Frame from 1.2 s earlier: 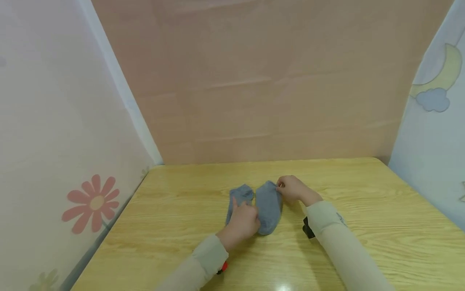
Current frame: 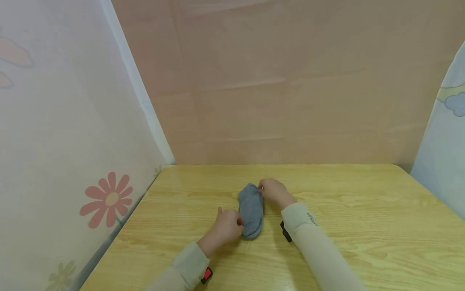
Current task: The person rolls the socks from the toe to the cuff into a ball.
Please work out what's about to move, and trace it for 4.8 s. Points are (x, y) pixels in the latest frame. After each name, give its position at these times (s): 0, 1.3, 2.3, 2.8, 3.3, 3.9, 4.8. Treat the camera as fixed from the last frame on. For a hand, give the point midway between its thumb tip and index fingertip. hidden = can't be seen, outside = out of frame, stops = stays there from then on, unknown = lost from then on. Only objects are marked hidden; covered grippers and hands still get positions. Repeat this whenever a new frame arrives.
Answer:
right hand: (263, 193) (257, 236) (256, 231) (258, 234) (259, 230) stops

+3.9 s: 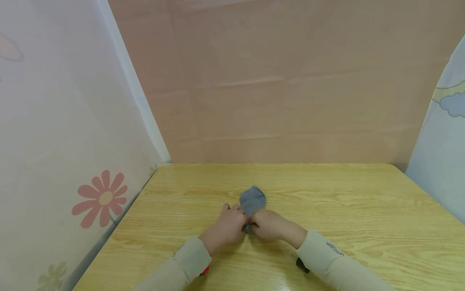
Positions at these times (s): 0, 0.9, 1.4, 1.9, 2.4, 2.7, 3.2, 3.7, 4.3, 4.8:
left hand: (244, 234) (249, 226) (250, 232) (249, 230) (250, 225) (251, 226) (248, 229) (249, 228) stops
right hand: (255, 232) (256, 230) (261, 230) (260, 228) (261, 229) (262, 227) (262, 227) (263, 229) (264, 228) (259, 223)

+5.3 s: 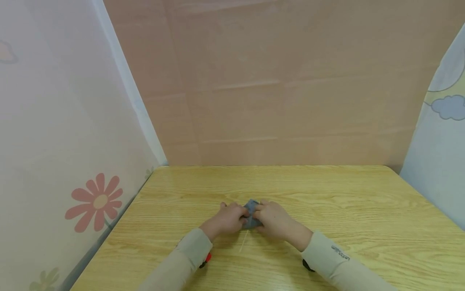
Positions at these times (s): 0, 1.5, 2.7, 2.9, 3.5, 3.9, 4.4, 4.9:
gray ankle sock: (251, 216) (251, 219) (252, 222) (252, 222) (252, 215) (253, 210) (252, 208) (253, 206)
left hand: (252, 224) (252, 222) (250, 228) (250, 229) (256, 212) (259, 214) (258, 212) (255, 208)
right hand: (260, 229) (258, 224) (262, 228) (257, 226) (256, 223) (257, 213) (260, 211) (268, 205)

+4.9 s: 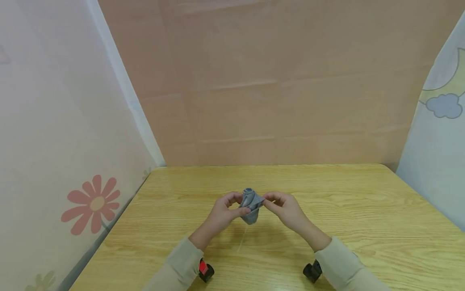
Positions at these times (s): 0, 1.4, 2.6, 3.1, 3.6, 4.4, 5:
gray ankle sock: (251, 206) (254, 220) (253, 223) (255, 227) (254, 222) (250, 210) (247, 207)
gray ankle sock: (251, 206) (254, 220) (253, 223) (255, 227) (254, 222) (250, 210) (247, 207)
left hand: (253, 207) (257, 218) (254, 217) (259, 221) (256, 217) (254, 210) (247, 204)
right hand: (266, 205) (261, 210) (256, 213) (258, 217) (264, 213) (260, 213) (264, 222)

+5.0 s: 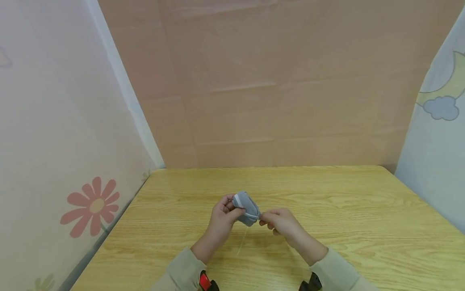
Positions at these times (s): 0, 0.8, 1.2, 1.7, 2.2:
left hand: (246, 206) (249, 208) (246, 210) (251, 210) (253, 214)

